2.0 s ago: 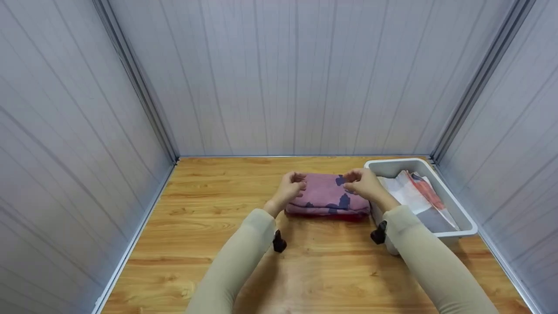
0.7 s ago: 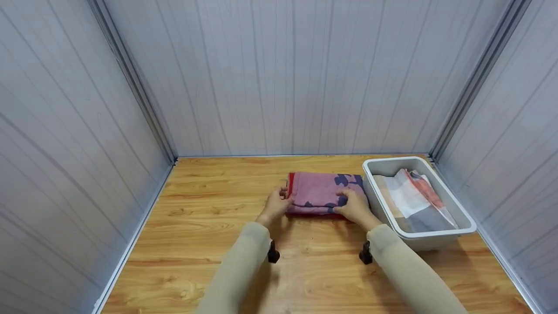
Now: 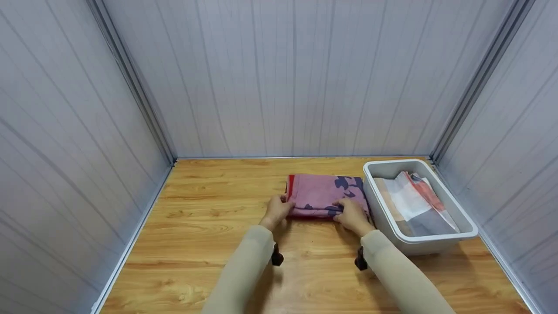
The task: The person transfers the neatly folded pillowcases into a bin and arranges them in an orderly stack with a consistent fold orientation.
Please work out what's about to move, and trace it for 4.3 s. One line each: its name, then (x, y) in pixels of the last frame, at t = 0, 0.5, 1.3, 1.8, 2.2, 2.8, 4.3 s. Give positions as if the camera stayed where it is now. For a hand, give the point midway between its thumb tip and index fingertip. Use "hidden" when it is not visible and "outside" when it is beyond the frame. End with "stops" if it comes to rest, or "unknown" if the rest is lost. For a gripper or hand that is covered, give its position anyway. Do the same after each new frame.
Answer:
stack of folded pink and red pillowcases: (325, 195) (324, 197) (316, 209) (315, 211) (313, 211) (315, 211) (305, 217)
left hand: (289, 199) (289, 207) (280, 227) (278, 222) (275, 199) (279, 194) (271, 220)
right hand: (332, 209) (331, 210) (327, 222) (326, 223) (333, 212) (348, 209) (337, 203)

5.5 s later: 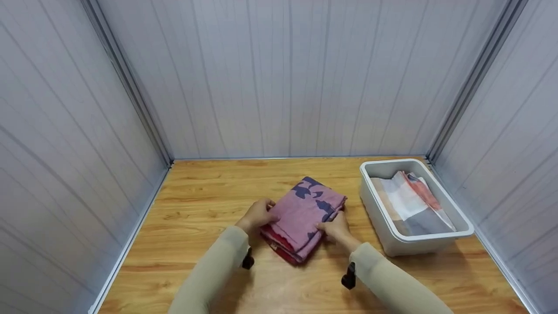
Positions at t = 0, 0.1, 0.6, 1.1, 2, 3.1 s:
stack of folded pink and red pillowcases: (303, 218) (303, 218) (306, 220) (305, 220) (306, 217) (314, 196)
left hand: (275, 211) (275, 213) (281, 222) (283, 211) (289, 209) (294, 186)
right hand: (324, 216) (325, 215) (326, 211) (323, 215) (319, 209) (327, 186)

